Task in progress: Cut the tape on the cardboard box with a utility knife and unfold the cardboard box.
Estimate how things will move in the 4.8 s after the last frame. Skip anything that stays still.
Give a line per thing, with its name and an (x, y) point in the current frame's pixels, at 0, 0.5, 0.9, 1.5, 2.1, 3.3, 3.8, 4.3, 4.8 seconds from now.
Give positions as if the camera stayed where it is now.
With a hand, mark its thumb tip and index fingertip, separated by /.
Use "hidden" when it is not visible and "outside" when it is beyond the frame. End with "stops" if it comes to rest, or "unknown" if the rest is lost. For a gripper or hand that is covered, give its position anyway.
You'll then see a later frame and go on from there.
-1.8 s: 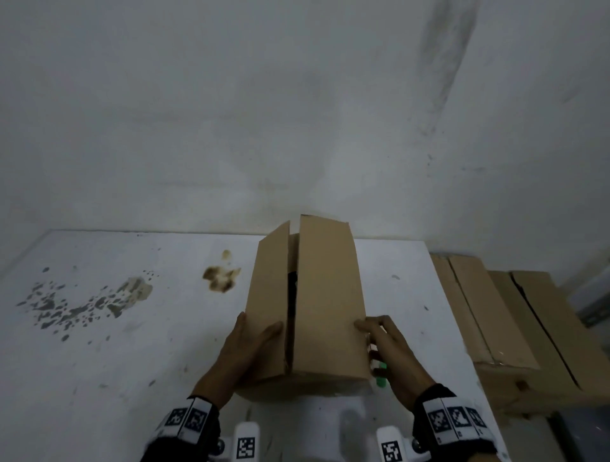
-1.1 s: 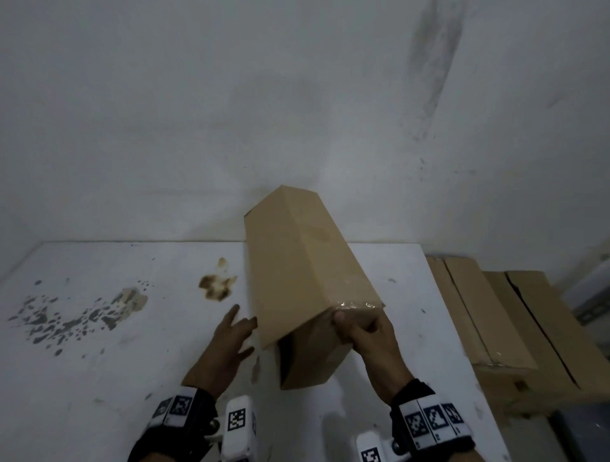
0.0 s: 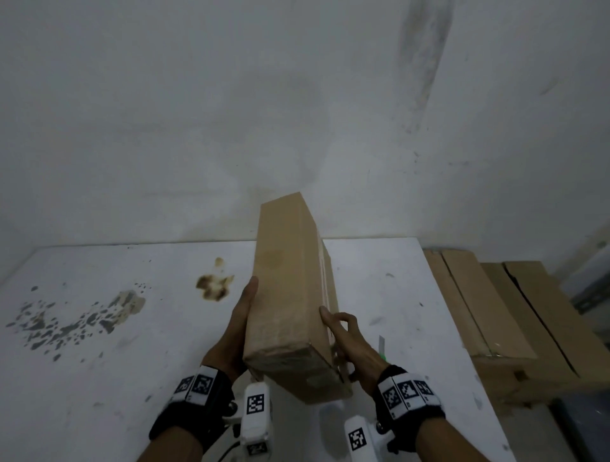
brown cardboard box: (294, 300) (296, 310) (288, 325) (294, 337) (306, 335) stops
green utility knife: (381, 351) (381, 351) (381, 351) (381, 351) (371, 362) (290, 263) (279, 260) (281, 266) (280, 266)
left hand: (257, 278)/(283, 290) (238, 314)/(257, 325) (219, 338)/(243, 353) (237, 356)/(232, 345) (281, 350)/(276, 332) (276, 336)/(278, 288) (276, 334)/(283, 269) stops
right hand: (324, 308)/(330, 314) (330, 325)/(352, 311) (322, 340)/(345, 322) (368, 338)/(370, 353) (384, 367)/(385, 380) (302, 273)/(309, 270) (298, 273)/(302, 264) stops

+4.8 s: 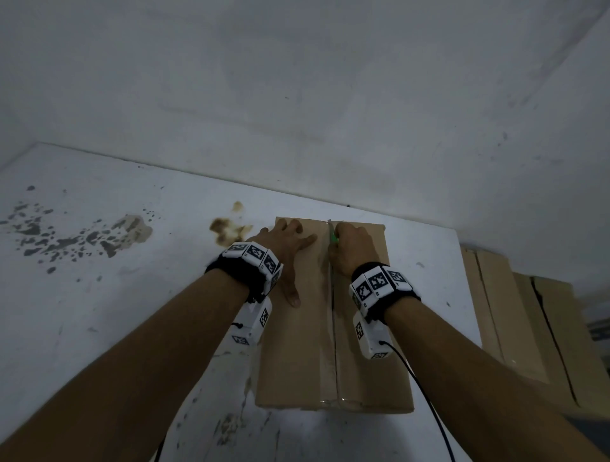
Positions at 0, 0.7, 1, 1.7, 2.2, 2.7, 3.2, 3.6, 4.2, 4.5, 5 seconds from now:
brown cardboard box: (330, 312) (330, 312) (330, 312) (330, 312) (330, 312) (330, 312) (331, 312) (335, 309) (331, 310) (323, 316) (314, 313)
green utility knife: (333, 237) (338, 257) (335, 295) (341, 402) (347, 417) (352, 424) (366, 377) (378, 273) (374, 277) (370, 287) (366, 236)
left hand: (296, 303)/(314, 233) (296, 304)/(313, 233) (295, 305)/(312, 233) (295, 306)/(303, 249) (293, 305)/(302, 250) (293, 307)/(302, 249) (304, 302)/(302, 246) (343, 284)/(308, 226) (336, 272)/(308, 222) (332, 278)/(309, 224) (326, 288)/(312, 219)
right hand: (335, 244)/(337, 238) (337, 264)/(339, 264) (330, 297)/(335, 298) (338, 408)/(346, 422) (340, 426)/(336, 422) (347, 428)/(341, 418) (370, 377)/(375, 388) (379, 283)/(380, 293) (374, 287)/(378, 295) (368, 299)/(371, 308) (380, 250)/(374, 249)

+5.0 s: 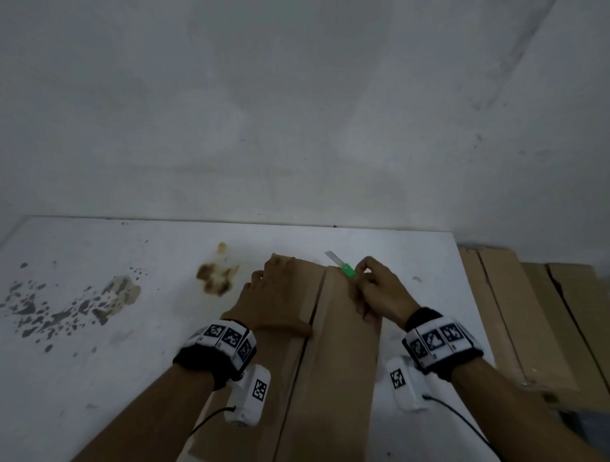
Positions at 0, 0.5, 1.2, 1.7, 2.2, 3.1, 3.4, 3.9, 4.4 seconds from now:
brown cardboard box: (301, 364) (306, 356) (308, 353) (275, 348) (261, 370) (259, 376) (259, 376) (256, 371) (260, 384)
green utility knife: (347, 270) (330, 256) (328, 256) (336, 271) (341, 292) (338, 300) (340, 312) (365, 271) (349, 299)
left hand: (312, 332)/(291, 257) (321, 323)/(298, 257) (319, 310)/(295, 264) (300, 318)/(307, 261) (283, 334)/(305, 284) (282, 346)/(306, 289) (281, 344)/(305, 291) (287, 344)/(310, 284) (297, 331)/(310, 273)
right hand: (365, 281)/(358, 282) (348, 256)/(341, 259) (348, 254)/(337, 257) (345, 275)/(345, 281) (343, 291)/(350, 298) (345, 298)/(341, 304) (348, 308)/(342, 314) (371, 279)/(368, 292) (357, 316)/(355, 318)

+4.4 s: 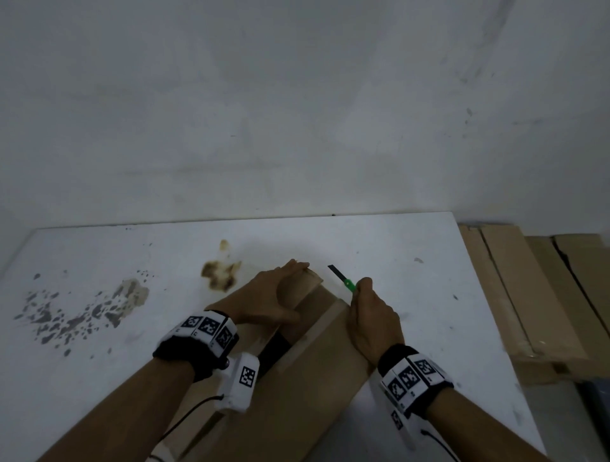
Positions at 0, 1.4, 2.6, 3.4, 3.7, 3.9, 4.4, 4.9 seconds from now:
brown cardboard box: (267, 371) (262, 344) (267, 341) (267, 341) (267, 341) (267, 341) (265, 344) (256, 336)
green utility knife: (349, 284) (367, 297) (358, 294) (368, 307) (375, 314) (382, 334) (397, 296) (360, 300)
left hand: (299, 318)/(309, 261) (353, 369)/(317, 288) (350, 367)/(325, 290) (356, 369)/(324, 291) (357, 369)/(324, 291) (356, 368)/(323, 291) (332, 337)/(318, 297) (313, 267)/(290, 269)
right hand: (358, 301)/(356, 302) (380, 296)/(377, 304) (368, 289)/(365, 298) (379, 307)/(377, 316) (386, 314)/(383, 323) (391, 321)/(386, 331) (414, 298)/(408, 307) (365, 302)/(366, 316)

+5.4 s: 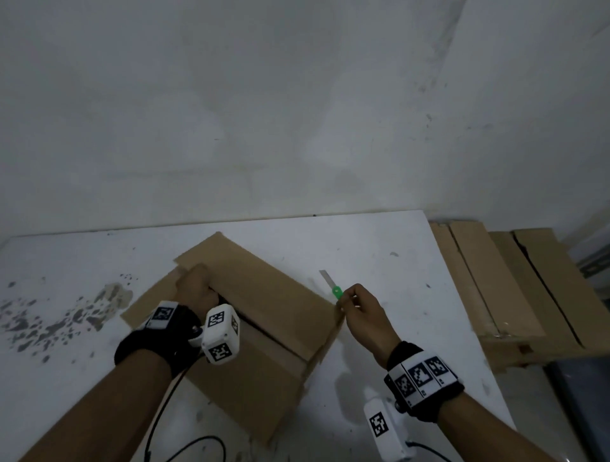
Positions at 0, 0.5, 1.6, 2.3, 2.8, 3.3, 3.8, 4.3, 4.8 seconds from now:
brown cardboard box: (243, 329) (225, 336) (219, 333) (232, 338) (234, 336) (234, 327) (233, 328) (231, 331) (229, 336)
green utility knife: (336, 291) (314, 277) (334, 318) (325, 297) (329, 310) (333, 303) (334, 304) (338, 302) (337, 319)
left hand: (211, 272)/(217, 278) (197, 300)/(200, 295) (277, 342)/(299, 274) (268, 326)/(289, 264) (274, 321)/(294, 267) (276, 297)/(276, 288) (313, 331)/(301, 304) (320, 365)/(308, 310) (297, 384)/(295, 332)
right hand: (342, 292)/(342, 305) (320, 281)/(317, 293) (340, 317)/(343, 329) (332, 293)/(332, 304) (342, 306)/(336, 316) (346, 301)/(342, 311) (345, 303)/(343, 313) (348, 299)/(346, 308) (346, 315)/(346, 324)

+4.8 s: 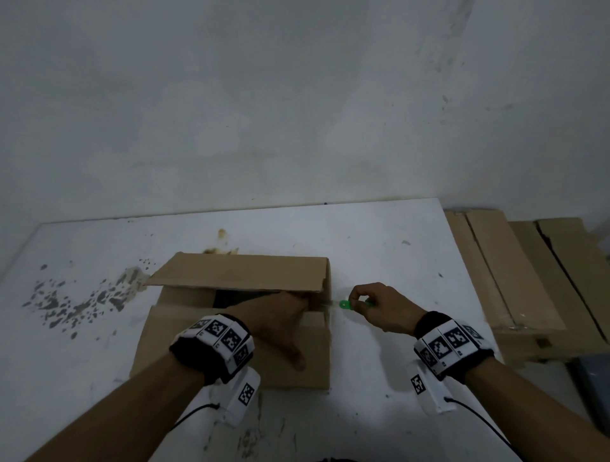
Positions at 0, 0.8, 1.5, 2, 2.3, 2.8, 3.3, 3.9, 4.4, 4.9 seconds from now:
brown cardboard box: (238, 318) (240, 316) (237, 319) (239, 321) (237, 320) (233, 322) (230, 324) (234, 319) (247, 309) (243, 303)
green utility knife: (344, 305) (348, 320) (349, 335) (388, 342) (389, 355) stops
left hand: (303, 366)/(302, 317) (303, 357)/(300, 312) (304, 357)/(300, 309) (309, 361)/(305, 298) (309, 361)/(305, 300) (277, 371)/(281, 301) (212, 377)/(219, 303) (208, 376)/(210, 305) (209, 373)/(210, 308) (209, 371)/(211, 307)
right hand: (353, 301)/(353, 310) (354, 314)/(357, 325) (360, 331)/(362, 341) (393, 346)/(396, 356) (393, 361)/(401, 363) (364, 332)/(381, 346) (255, 311)/(263, 298) (240, 251)/(237, 250) (267, 238)/(265, 228) (245, 292)/(253, 279)

